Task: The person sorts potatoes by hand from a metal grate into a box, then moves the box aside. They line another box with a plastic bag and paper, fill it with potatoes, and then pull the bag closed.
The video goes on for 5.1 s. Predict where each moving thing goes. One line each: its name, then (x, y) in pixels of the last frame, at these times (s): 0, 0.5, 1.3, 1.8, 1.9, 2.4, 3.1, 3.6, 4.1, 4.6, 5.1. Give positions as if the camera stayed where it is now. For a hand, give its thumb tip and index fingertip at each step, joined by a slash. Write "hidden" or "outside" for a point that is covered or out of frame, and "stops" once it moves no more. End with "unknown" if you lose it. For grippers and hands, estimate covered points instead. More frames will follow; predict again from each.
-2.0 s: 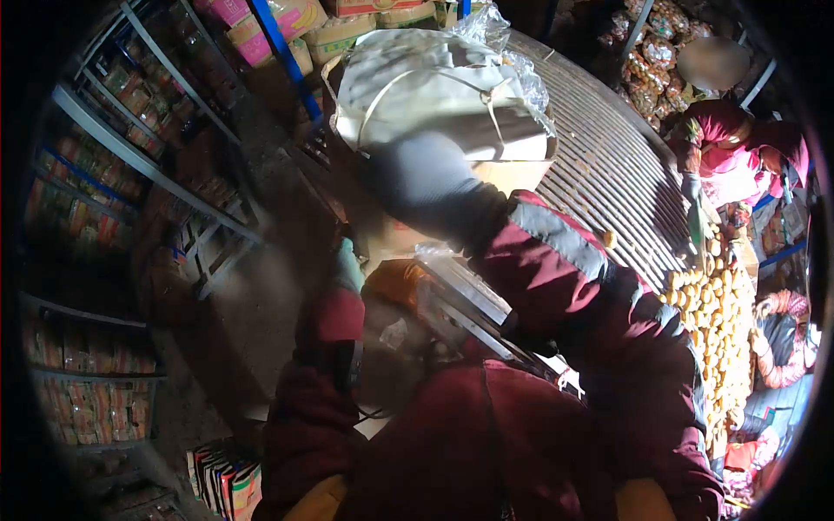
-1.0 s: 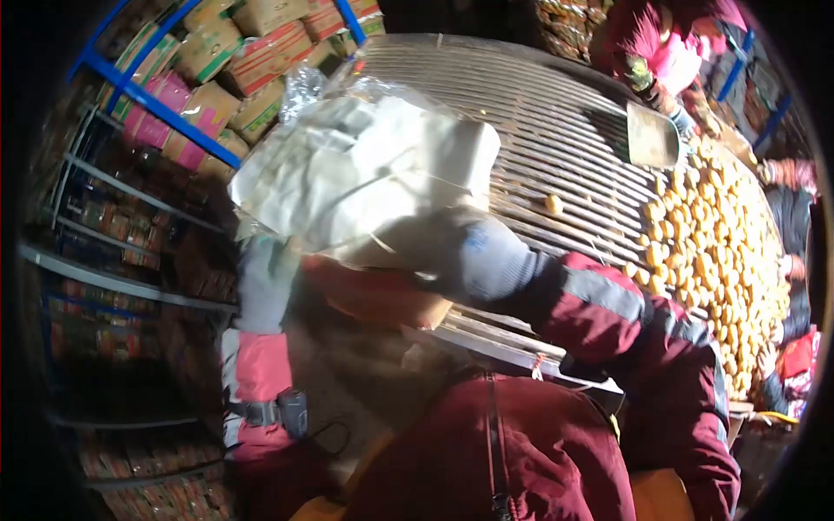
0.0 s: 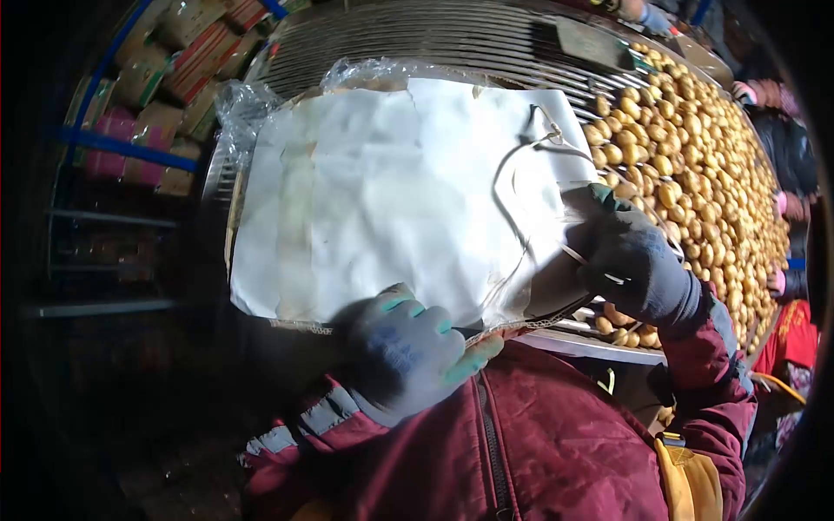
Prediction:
cardboard box of potatoes: (410, 228) (437, 224) (437, 211) stops
white paper sheet: (404, 202) (404, 202) (470, 193) (486, 216) (487, 215) (479, 207) (483, 199) (473, 197) (464, 214) (467, 219) (474, 215)
beige tying string: (515, 169) (670, 217) (643, 225) (691, 207) (686, 198) (652, 173) (670, 170) (663, 168) (598, 68) (618, 272) (627, 283)
small dark knife: hidden (703, 215) (653, 270) (683, 244) (681, 242) (645, 222) hidden hidden hidden hidden hidden
left hand: (486, 348)/(437, 359) (487, 338)/(448, 348) (532, 125)/(523, 93) (565, 212)/(539, 129) (564, 215)/(541, 129) (556, 165)/(528, 103) (532, 97)/(518, 101) (490, 78)/(495, 76) (513, 114)/(503, 97) (509, 118)/(502, 116) (520, 100)/(519, 106)
right hand: (589, 282)/(597, 277) (742, 220)/(703, 228) (671, 277)/(659, 256) (718, 247)/(694, 228) (709, 240)/(687, 224) (665, 219)/(656, 210) (702, 206)/(684, 196) (677, 200)/(663, 186) (539, 64)/(519, 44) (504, 78)/(486, 70) (526, 65)/(513, 58)

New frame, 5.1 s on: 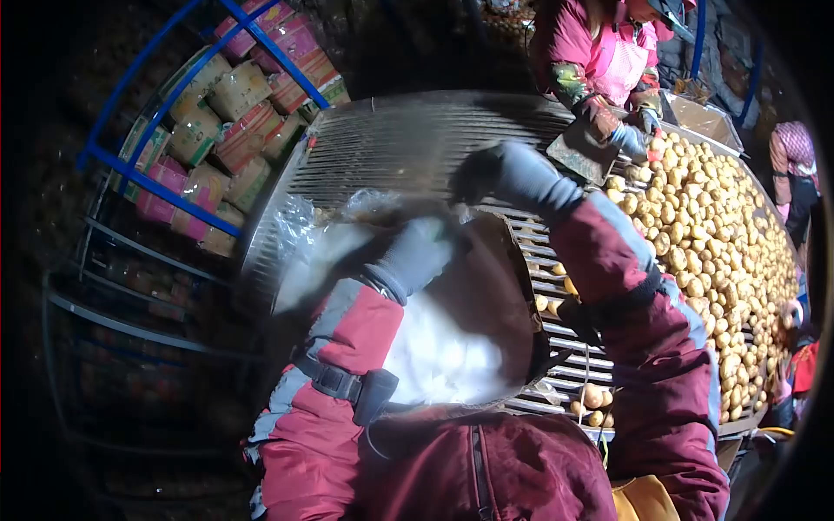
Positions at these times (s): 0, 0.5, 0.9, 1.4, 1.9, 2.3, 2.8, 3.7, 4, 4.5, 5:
white paper sheet: (430, 319) (414, 313) (421, 310) (393, 315) (337, 328) (365, 343) (382, 323) (347, 298) (335, 256) (328, 274) (306, 276)
beige tying string: (585, 371) (584, 367) hidden hidden hidden (517, 398) (539, 395) (455, 380) (386, 424) (332, 405) (301, 409)
small dark knife: hidden (486, 155) (394, 183) (360, 175) (324, 168) (469, 188) (493, 385) (408, 413) (334, 430) (284, 402) (277, 382)
left hand: (464, 231)/(466, 234) (397, 245)/(394, 209) (400, 240)/(401, 237) (378, 243)/(375, 236) (289, 271)/(282, 257) (315, 330)/(293, 286) (394, 387)/(421, 360) (364, 337)/(359, 308) (318, 348)/(296, 345) (327, 358)/(307, 351) (299, 337)/(283, 331)
right hand: (464, 204)/(457, 197) (502, 138)/(487, 137) (408, 181)/(392, 173) (330, 201)/(320, 201) (346, 160)/(333, 158) (518, 193)/(491, 167) (526, 376)/(506, 359) (440, 425)/(429, 402) (363, 448)/(352, 420) (323, 431)/(314, 421) (287, 431)/(275, 416)

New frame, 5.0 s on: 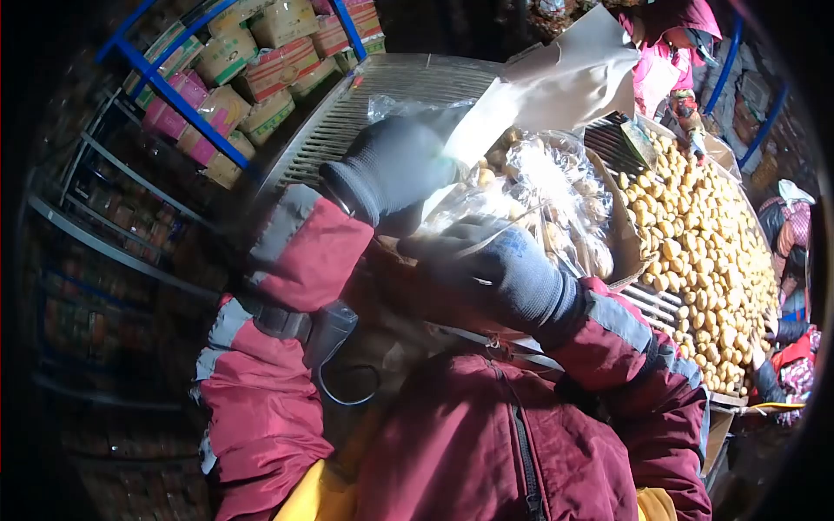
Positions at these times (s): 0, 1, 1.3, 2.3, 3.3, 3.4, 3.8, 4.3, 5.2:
white paper sheet: (541, 91) (481, 186) (440, 198) (479, 194) (327, 221) (349, 249) (432, 309) (474, 298) (417, 325)
clear plastic liner bag: (528, 195) (528, 195) (528, 195) (528, 195) (528, 195) (528, 195) (528, 195) (528, 195) (490, 188)
beige tying string: (482, 241) (460, 116) (454, 90) (537, 374) hidden hidden hidden hidden hidden
small dark knife: (446, 206) (483, 113) (525, 113) (616, 123) (632, 257) (622, 241) hidden hidden hidden
left hand: (470, 169)/(432, 168) (500, 255)/(497, 248) (510, 271)/(502, 263) (498, 224)/(497, 217) (163, 242)/(171, 218) (172, 275)/(182, 251) (318, 364)/(320, 358) (365, 348)/(395, 324) (289, 358)/(299, 343)
right hand: (435, 287)/(420, 263) (525, 91)/(502, 86) (377, 148)/(374, 159) (662, 116)/(631, 115) (672, 252)/(646, 247) (657, 232)/(632, 229) (588, 355)/(570, 356) (647, 237)/(632, 243) (501, 233)/(501, 239)

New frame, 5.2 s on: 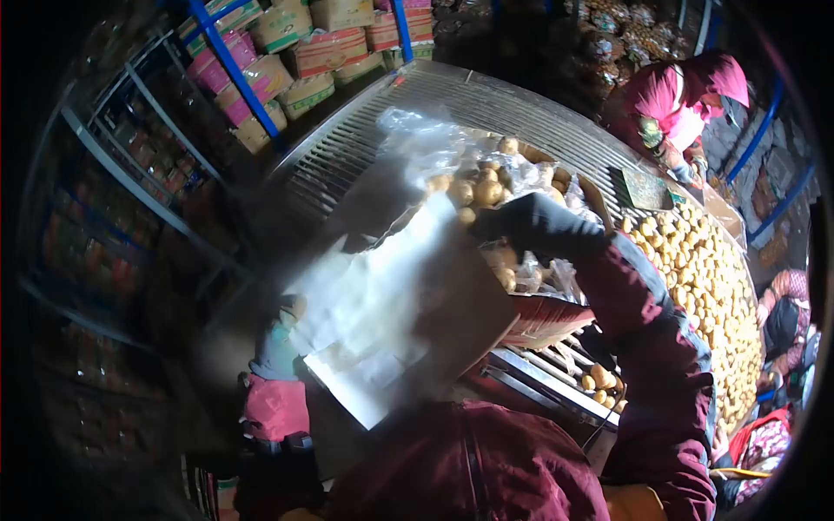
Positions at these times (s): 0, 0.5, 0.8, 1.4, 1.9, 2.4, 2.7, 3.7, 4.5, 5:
cardboard box of potatoes: (508, 241) (508, 241) (508, 241) (508, 241) (508, 241) (508, 241) (508, 241) (508, 235) (494, 241) (481, 226)
white paper sheet: (397, 306) (335, 307) (326, 305) (278, 307) (293, 363) (302, 337) (191, 373) hidden hidden hidden
clear plastic liner bag: (489, 189) (454, 199) (452, 186) (445, 218) (477, 206) (482, 202) (482, 194) (501, 199) stops
left hand: (272, 308)/(285, 298) (232, 320)/(245, 311) (215, 312)/(229, 304) (190, 322)/(204, 313) (199, 396)/(212, 387) (159, 345)/(176, 334) (164, 410)/(175, 400) (330, 274)/(334, 274) (365, 308)/(369, 312) (392, 327)/(416, 330)
right hand: (489, 228)/(490, 237) (418, 163)/(393, 146) (388, 188)/(406, 202) (436, 196)/(411, 168) (325, 300)/(329, 271) (387, 290)/(384, 279) (498, 191)/(501, 172) (604, 286)/(611, 272) (577, 283)/(590, 267) (556, 261)/(549, 259)

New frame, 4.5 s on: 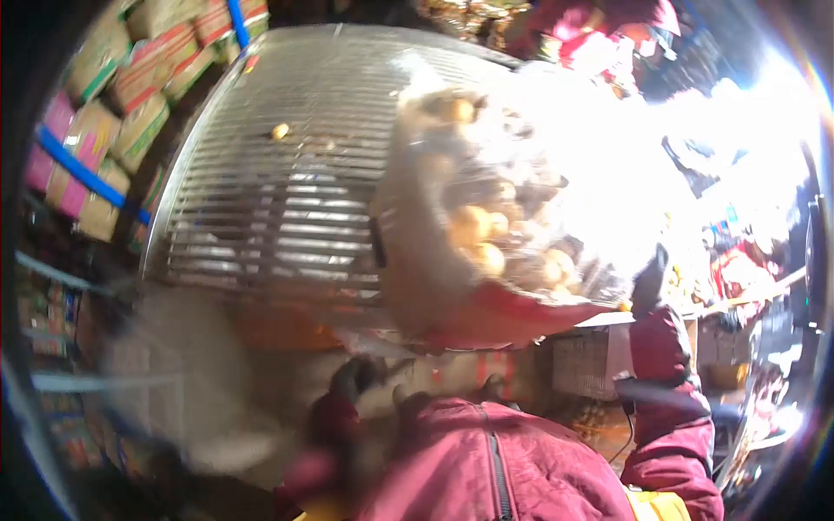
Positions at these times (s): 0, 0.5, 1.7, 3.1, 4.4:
cardboard box of potatoes: (508, 221) (631, 241) (684, 254) (528, 223) (565, 222)
clear plastic liner bag: (534, 182) (534, 182) (580, 222) (512, 224) (565, 222)
left hand: (358, 358)/(365, 360) (645, 408)/(628, 388) (587, 449)/(585, 446) (222, 362)/(219, 356) (383, 117)/(376, 109)
right hand: (632, 241)/(637, 222) (661, 244)/(653, 244) (703, 252)/(686, 235) (660, 187)/(657, 189) (662, 187)/(640, 174)

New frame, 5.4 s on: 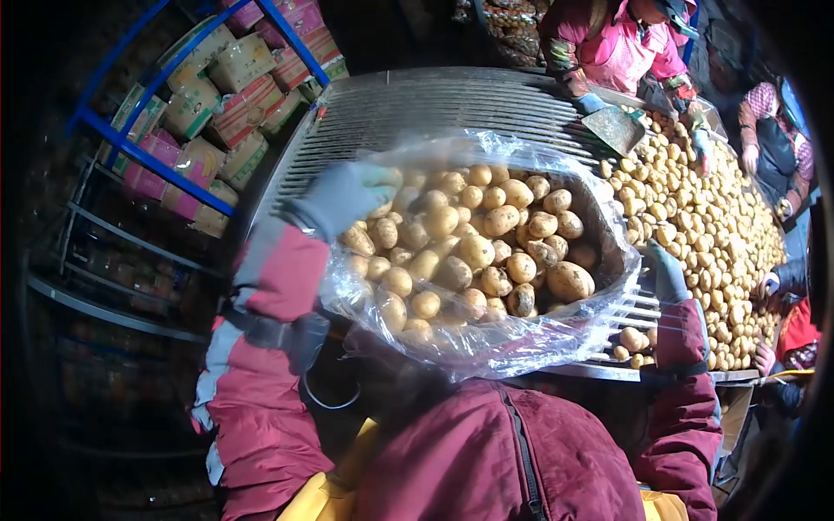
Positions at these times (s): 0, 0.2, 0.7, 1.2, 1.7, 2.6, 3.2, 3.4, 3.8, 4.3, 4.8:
small clear packet: hidden hidden hidden (409, 173) (649, 378) hidden hidden hidden hidden hidden hidden
left hand: (382, 196)/(393, 176) (405, 208)/(414, 181) (413, 216)/(423, 190) (390, 176)/(403, 149) (649, 401)/(667, 345) (675, 457)/(679, 451) (657, 432)/(657, 424) (579, 412)/(579, 405) (392, 369)/(401, 364) (346, 290)/(352, 286) (347, 277)/(351, 273)
right hand: (650, 244)/(634, 251) (664, 245)/(646, 253) (674, 268)/(657, 273) (682, 279)/(666, 279) (685, 337)/(652, 318) outside (737, 413)/(731, 401) (717, 362)/(700, 358) (594, 336)/(590, 316) (557, 297)/(572, 310) (567, 294)/(582, 308)

